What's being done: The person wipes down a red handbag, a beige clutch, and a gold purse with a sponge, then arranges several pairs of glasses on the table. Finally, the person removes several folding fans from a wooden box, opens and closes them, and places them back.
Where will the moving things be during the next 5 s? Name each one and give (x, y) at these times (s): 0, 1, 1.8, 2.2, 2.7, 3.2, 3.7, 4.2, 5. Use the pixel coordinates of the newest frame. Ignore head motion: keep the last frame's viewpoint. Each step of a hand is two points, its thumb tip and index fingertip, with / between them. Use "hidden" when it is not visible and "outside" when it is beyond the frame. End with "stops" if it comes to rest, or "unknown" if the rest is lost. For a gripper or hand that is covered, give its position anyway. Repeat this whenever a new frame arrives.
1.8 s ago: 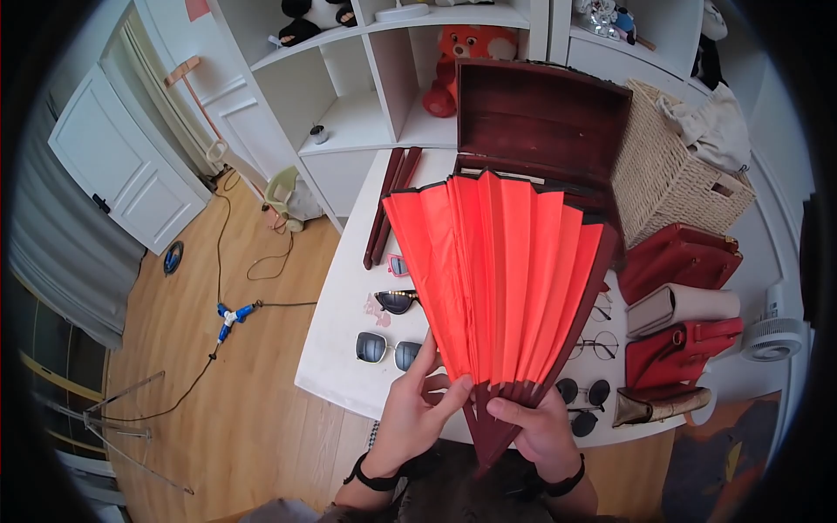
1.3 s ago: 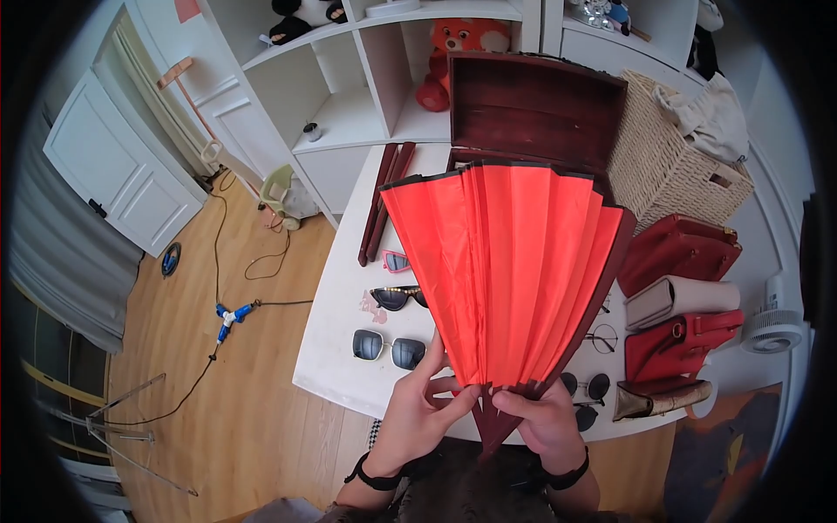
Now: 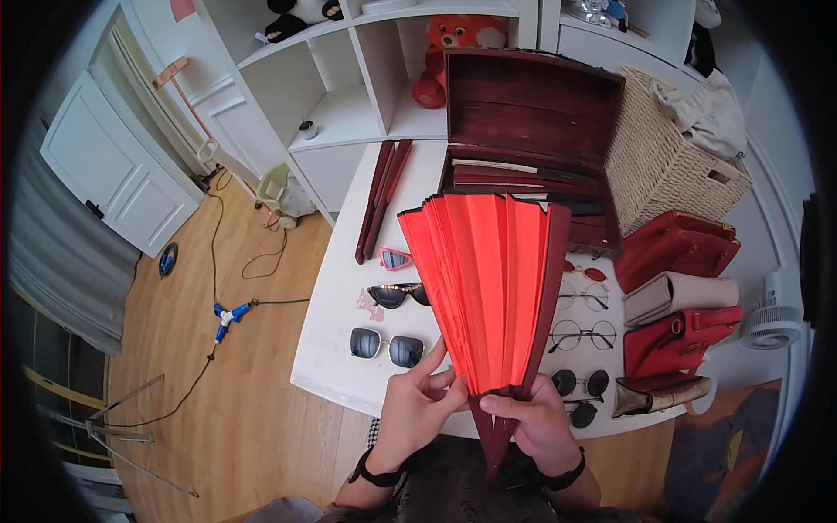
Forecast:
red folding fan: (487, 303) (522, 304) (523, 317) (527, 327) (506, 333) (471, 360) (310, 244) (334, 196) (362, 196)
left hand: (468, 376)/(448, 332) (480, 374)/(468, 339) (486, 387)/(470, 335) (489, 400)/(486, 344) (487, 406)/(482, 350) (476, 403)/(463, 381) (357, 332)/(351, 294) (331, 233)/(330, 220) (360, 213)/(357, 211)
right hand: (489, 398)/(484, 377) (516, 371)/(507, 349) (525, 381)/(517, 356) (523, 385)/(527, 370) (502, 399)/(514, 375) (479, 413)/(491, 382) (459, 416)/(459, 390) (504, 407)/(513, 375) (511, 383)/(522, 350)

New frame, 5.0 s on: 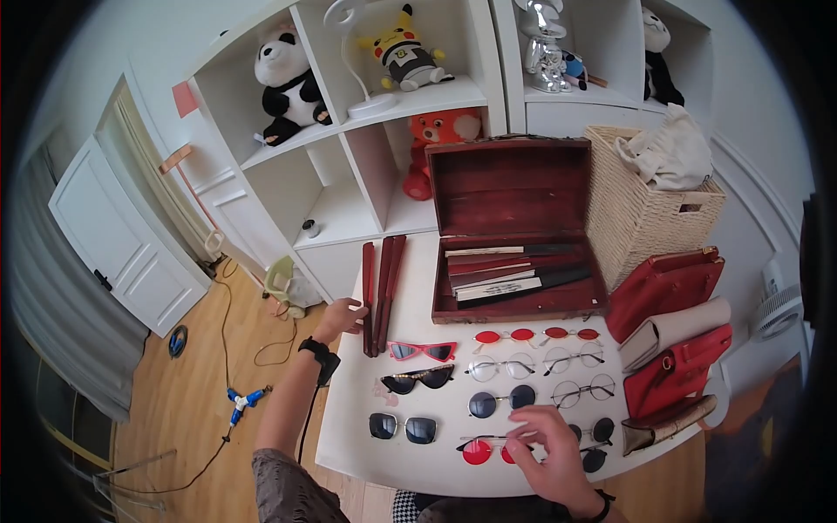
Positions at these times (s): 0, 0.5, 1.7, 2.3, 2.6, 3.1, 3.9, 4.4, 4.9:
white calligraphy fan with black ribs: (521, 285) (521, 285) (456, 288) (409, 397) (392, 387) (407, 332) (429, 310) (434, 318) (442, 312)
left hand: (367, 310)/(364, 308) (371, 291)/(361, 291) (382, 311)/(382, 289) (339, 423)/(295, 390) (453, 428)/(442, 406) (449, 490)/(432, 465) (411, 433)/(403, 412) (411, 434)/(413, 418) (422, 423)/(425, 407)
right hand: (510, 444)/(516, 417) (567, 391)/(580, 363) (563, 410)/(583, 375) (489, 476)/(472, 454) (482, 461)/(470, 455) (563, 360)/(536, 369) (514, 427)/(512, 394) (521, 428)/(515, 401) (520, 425)/(514, 405)

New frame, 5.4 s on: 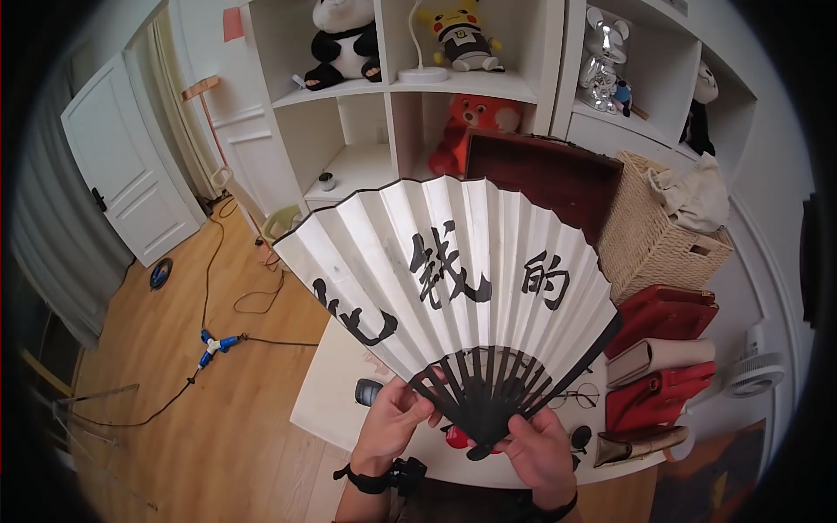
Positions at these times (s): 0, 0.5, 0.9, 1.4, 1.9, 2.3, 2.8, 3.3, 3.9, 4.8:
white calligraphy fan with black ribs: (464, 294) (470, 305) (472, 310) (472, 316) (474, 321) (476, 324) (472, 327) (465, 331) (468, 327) (464, 322)
left hand: (429, 399)/(437, 374) (434, 390)/(438, 369) (439, 392)/(445, 371) (441, 396)/(450, 385) (444, 398)/(457, 386) (446, 400)/(458, 388) (450, 403)/(459, 384) (457, 411)/(463, 392) (469, 412)/(474, 385) (475, 410)/(461, 396)
right hand: (514, 418)/(508, 397) (508, 417)/(504, 400) (504, 420)/(497, 401) (497, 428)/(485, 407) (492, 430)/(480, 409) (489, 434)/(479, 412) (481, 434)/(480, 400) (484, 415)/(485, 394) (475, 423)/(478, 408) (469, 436)/(488, 418)

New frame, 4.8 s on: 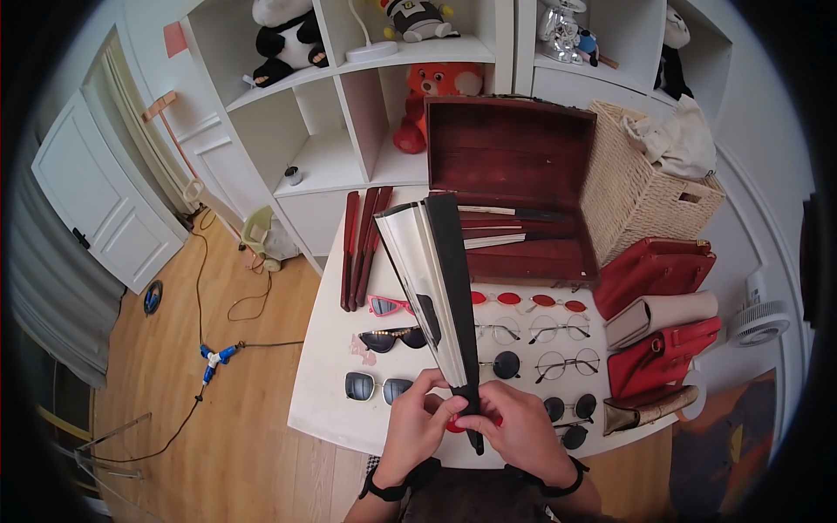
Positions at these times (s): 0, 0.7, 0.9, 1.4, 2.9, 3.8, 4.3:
white calligraphy fan with black ribs: (438, 303) (433, 306) (441, 303) (417, 317) (448, 322) (491, 337) (474, 348)
left hand: (463, 396)/(447, 383) (474, 399)/(454, 384) (475, 400)/(453, 385) (468, 388)/(445, 376) (473, 417)/(464, 391) (475, 415)/(463, 375) (471, 418)/(458, 396)
right hand: (459, 425)/(477, 404) (470, 419)/(484, 401) (473, 418)/(486, 404) (468, 425)/(478, 395) (482, 397)/(491, 389) (482, 410)/(481, 385) (493, 401)/(491, 385)

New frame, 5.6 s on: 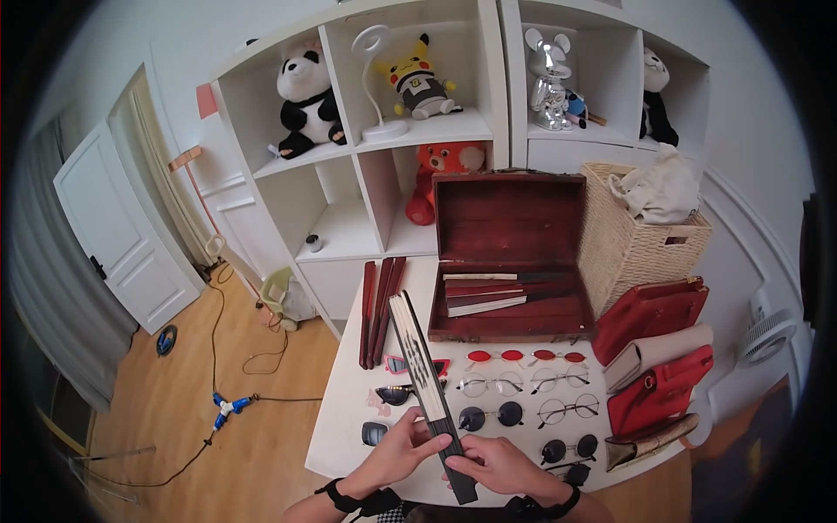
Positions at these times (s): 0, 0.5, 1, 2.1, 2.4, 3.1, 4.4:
white calligraphy fan with black ribs: (426, 386) (398, 306) (415, 299) (455, 356) (435, 378) (421, 323) (414, 293)
left hand: (443, 433)/(432, 408) (401, 325)/(386, 325) (412, 312)/(401, 312) (452, 386)/(443, 375) (418, 321)/(419, 324) (419, 342)/(417, 339) (398, 299)/(394, 292)
right hand: (449, 463)/(454, 458) (487, 452)/(486, 443) (517, 439)/(515, 433) (456, 450)/(452, 442) (455, 468)/(452, 469) (467, 462)/(472, 439) (508, 437)/(509, 424)

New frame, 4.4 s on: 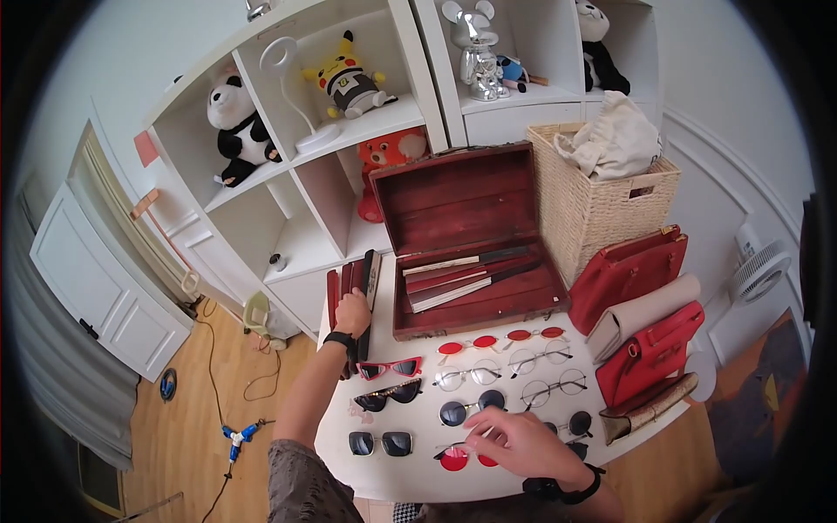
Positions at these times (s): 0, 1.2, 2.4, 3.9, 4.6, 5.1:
white calligraphy fan with black ribs: (369, 298) (338, 295) (338, 295) hidden hidden hidden
white calligraphy fan with dark red ribs: (466, 276) (411, 272) (385, 402) (400, 254) (247, 346) (306, 315)
left hand: (361, 304)/(356, 298) (382, 300)/(376, 284) (429, 416)/(425, 410) (412, 450)/(350, 397) (327, 429)/(337, 404) (345, 444)/(360, 414)
right hand: (475, 437)/(476, 422) (525, 375)/(534, 349) (448, 470)/(450, 440) (454, 379)/(447, 336) (345, 466)/(324, 431) (422, 410)/(404, 405)

